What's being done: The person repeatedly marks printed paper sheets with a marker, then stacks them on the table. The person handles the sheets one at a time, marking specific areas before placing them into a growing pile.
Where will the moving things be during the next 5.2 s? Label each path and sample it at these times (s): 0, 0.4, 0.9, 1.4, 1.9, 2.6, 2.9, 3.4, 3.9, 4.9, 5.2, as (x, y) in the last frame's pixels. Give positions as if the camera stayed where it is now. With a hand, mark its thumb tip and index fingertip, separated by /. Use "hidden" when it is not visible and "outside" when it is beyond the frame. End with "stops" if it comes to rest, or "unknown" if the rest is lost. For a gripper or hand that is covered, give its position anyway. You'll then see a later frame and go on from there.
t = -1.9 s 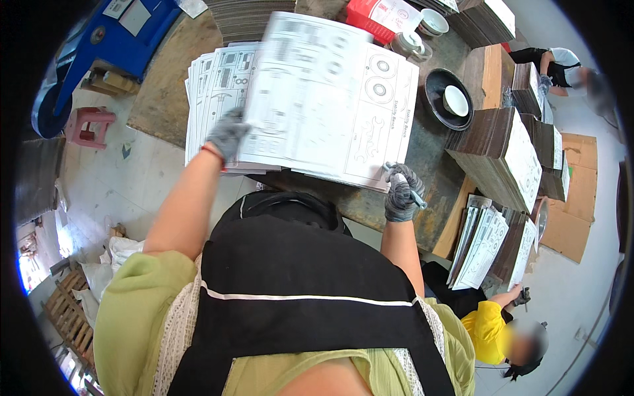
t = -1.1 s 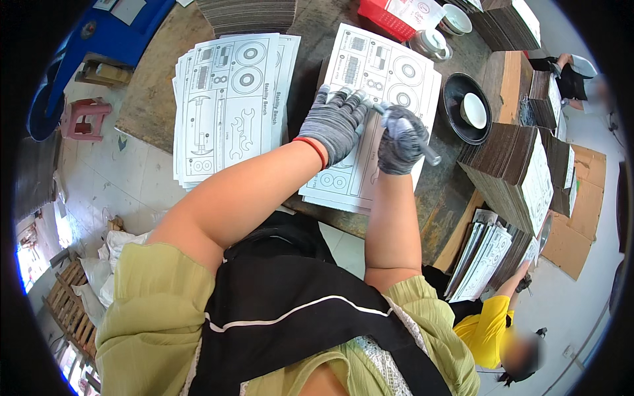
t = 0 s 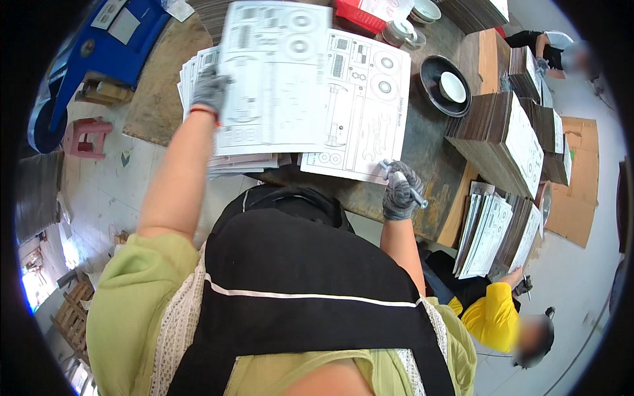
metal marking tool: (403, 184) (399, 126) (364, 127) (361, 192) (406, 192) (410, 182) (401, 135) (376, 125) (355, 211) (404, 196) (407, 175)
printed paper sheet: (272, 77) (233, 99) (233, 99) (233, 99) (233, 99) hidden hidden hidden hidden hidden hidden
printed paper sheet: (361, 104) (361, 104) (361, 104) (361, 104) (356, 103) (236, 95) (230, 98) (230, 98) (230, 98) hidden hidden
printed paper sheet: hidden hidden hidden hidden hidden (357, 104) (357, 104) (357, 104) (357, 104) (236, 97) (227, 105)
left hand: (228, 77)/(227, 68) (315, 151)/(319, 103) (344, 177)/(342, 130) (342, 179)/(345, 127) (315, 128)/(307, 122) (192, 124)/(199, 113) (288, 109)/(293, 85) (349, 95)/(354, 76) (347, 92)/(354, 75) (196, 115)/(193, 101) (319, 184)/(330, 131)
right hand: (398, 172)/(391, 167) (397, 111)/(387, 112) (348, 112)/(349, 110) (352, 189)/(350, 185) (400, 179)/(391, 179) (403, 168)/(394, 166) (398, 120)/(387, 121) (361, 113)/(358, 110) (340, 200)/(340, 196) (400, 184)/(388, 179) (402, 161)/(394, 160)

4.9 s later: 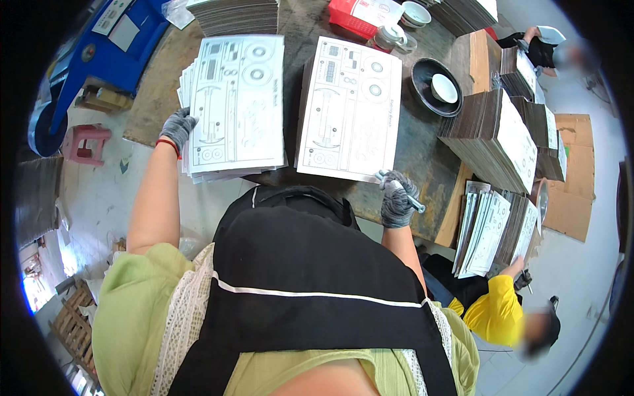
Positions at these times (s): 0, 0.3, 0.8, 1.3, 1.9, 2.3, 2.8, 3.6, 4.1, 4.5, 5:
metal marking tool: (400, 193) (403, 173) (391, 102) (366, 192) (405, 186) (399, 181) (384, 107) (336, 206) (401, 195) (406, 174) (384, 109)
printed paper sheet: (352, 107) (352, 107) (352, 107) (352, 107) (351, 103) (249, 88) (221, 106) (221, 106) (221, 106) hidden hidden
printed paper sheet: hidden hidden hidden hidden hidden (350, 99) (350, 99) (350, 99) (351, 104) (227, 102) (222, 103)
left hand: (199, 117)/(196, 104) (317, 184)/(328, 133) (348, 170)/(349, 128) (347, 167)/(345, 126) (314, 135)/(307, 122) (200, 128)/(201, 114) (333, 172)/(337, 124) (329, 175)/(332, 121) (304, 129)/(294, 117) (194, 131)/(191, 118) (344, 148)/(343, 121)
right hand: (396, 181)/(384, 177) (397, 159)/(390, 159) (393, 93)/(381, 92) (354, 180)/(351, 174) (396, 176)/(388, 173) (392, 166)/(383, 166) (383, 95)/(372, 92) (331, 203)/(331, 200) (390, 179)/(384, 183) (400, 161)/(390, 158) (376, 95)/(368, 94)

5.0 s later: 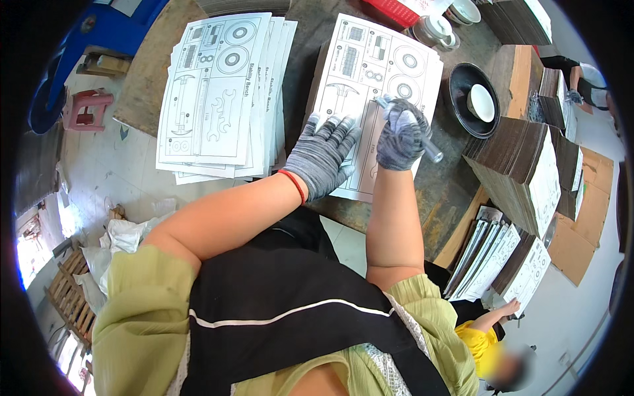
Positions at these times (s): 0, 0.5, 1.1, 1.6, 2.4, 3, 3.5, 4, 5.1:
metal marking tool: (410, 130) (354, 232) (413, 233) (414, 215) (418, 150) (363, 227) (409, 239) (414, 228) (356, 237)
printed paper sheet: (376, 101) (376, 101) (361, 113) (364, 113) (211, 97) (211, 97) (211, 97) hidden hidden
printed paper sheet: hidden hidden hidden hidden (372, 115) (372, 115) (373, 116) (222, 86) (214, 92)
left hand: (351, 166)/(355, 130) (342, 158)/(349, 123) (307, 130)/(296, 112) (305, 128)/(303, 109) (357, 114)/(365, 89) (356, 111)/(366, 86) (327, 113)/(310, 98) (178, 93)/(174, 85) (358, 95)/(370, 73)
right hand: (403, 110)/(394, 104) (336, 214)/(339, 201) (406, 218)/(397, 215) (407, 202)/(398, 199) (420, 134)/(406, 136) (349, 211)/(350, 195) (408, 232)/(396, 217) (414, 214)/(402, 202) (342, 220)/(342, 211)

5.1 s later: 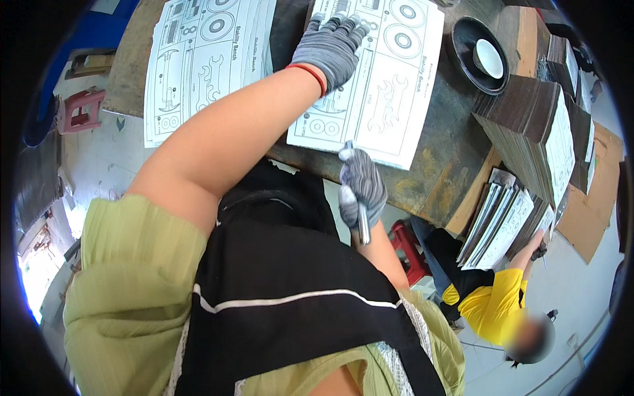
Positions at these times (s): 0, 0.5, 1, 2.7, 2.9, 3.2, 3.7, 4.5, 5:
metal marking tool: (359, 198) (423, 186) (430, 168) (379, 182) (419, 187) (419, 183) (419, 91) (381, 189) (418, 204)
printed paper sheet: (369, 74) (360, 66) (355, 64) (189, 67) (189, 67) hidden hidden hidden hidden
printed paper sheet: hidden hidden hidden (366, 67) (365, 60) (258, 39) (200, 66) stops
printed paper sheet: hidden hidden hidden hidden hidden (375, 69) (375, 69) (375, 69) (351, 67)
left hand: (351, 46)/(362, 23) (310, 61)/(298, 60) (295, 55)/(296, 46) (355, 34)/(355, 10) (314, 39)/(301, 29) (192, 33)/(187, 21) (340, 158)/(356, 96) (346, 155)/(348, 92) (282, 93)/(281, 74)
right hand: (342, 179)/(342, 170) (415, 164)/(405, 160) (427, 149)/(417, 141) (365, 164)/(360, 158) (409, 169)/(400, 165) (414, 161)/(402, 156) (417, 72)/(407, 77) (361, 170)/(363, 160) (406, 188)/(399, 187)

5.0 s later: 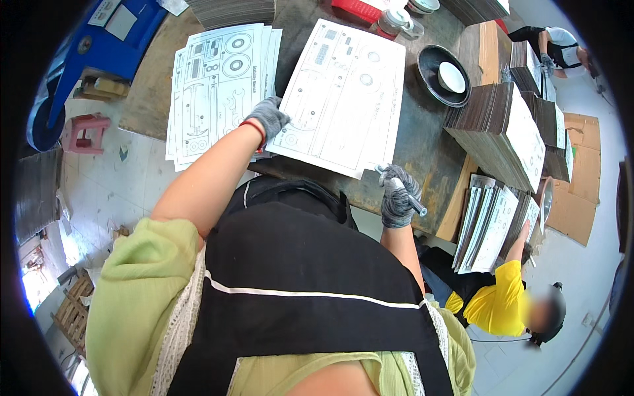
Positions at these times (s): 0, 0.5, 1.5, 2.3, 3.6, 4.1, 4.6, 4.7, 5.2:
metal marking tool: (401, 191) (405, 163) (404, 160) (401, 100) (392, 182) (394, 143) (376, 109) (366, 110) (342, 202)
printed paper sheet: (339, 97) (354, 96) (353, 87) (211, 89) (211, 89) hidden hidden hidden hidden
printed paper sheet: hidden hidden hidden (366, 87) (332, 95) (212, 96) stops
left hand: (286, 118)/(285, 105) (304, 127)/(300, 114) (303, 115)/(302, 105) (357, 93)/(362, 75) (285, 111)/(277, 87) (255, 131)/(241, 90) (337, 173)/(340, 126) (339, 171)/(338, 123) (331, 165)/(334, 120)
right hand: (390, 178)/(385, 180) (401, 147)/(390, 151) (399, 147)/(391, 144) (402, 90)/(389, 87) (382, 170)/(374, 169) (389, 128)/(378, 126) (365, 94)/(360, 87) (354, 96)/(353, 89) (328, 185)/(332, 177)

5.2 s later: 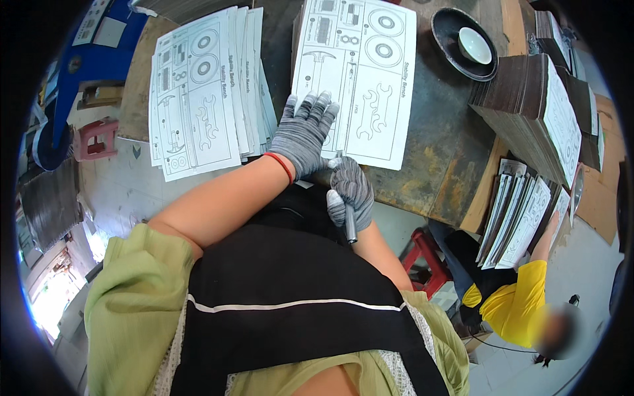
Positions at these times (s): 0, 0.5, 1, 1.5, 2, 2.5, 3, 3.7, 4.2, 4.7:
metal marking tool: (345, 203) (458, 208) (411, 132) (364, 94) (346, 205) (486, 196) (398, 149) (383, 90) (349, 197) (490, 189)
printed paper sheet: (355, 79) (357, 77) (194, 97) (194, 97) (194, 97) (194, 97) hidden hidden hidden hidden
printed paper sheet: hidden hidden (356, 74) (356, 74) (356, 74) (313, 2) (185, 96) stops
printed paper sheet: hidden hidden hidden hidden hidden (359, 75) (359, 75) (359, 75) (359, 75) (341, 16)
left hand: (334, 157)/(332, 104) (308, 157)/(313, 117) (223, 167)/(214, 129) (345, 162)/(341, 109) (337, 154)/(337, 106) (274, 94)/(278, 64) (231, 167)/(232, 134) (344, 158)/(344, 103) (340, 149)/(336, 98) (282, 114)/(292, 78)
right hand: (328, 184)/(333, 174) (456, 191)/(446, 173) (405, 110)/(390, 102) (351, 79)/(351, 76) (331, 185)/(332, 177) (508, 193)/(484, 209) (390, 139)/(386, 135) (368, 70)/(364, 63) (331, 179)/(331, 164) (494, 185)/(481, 182)

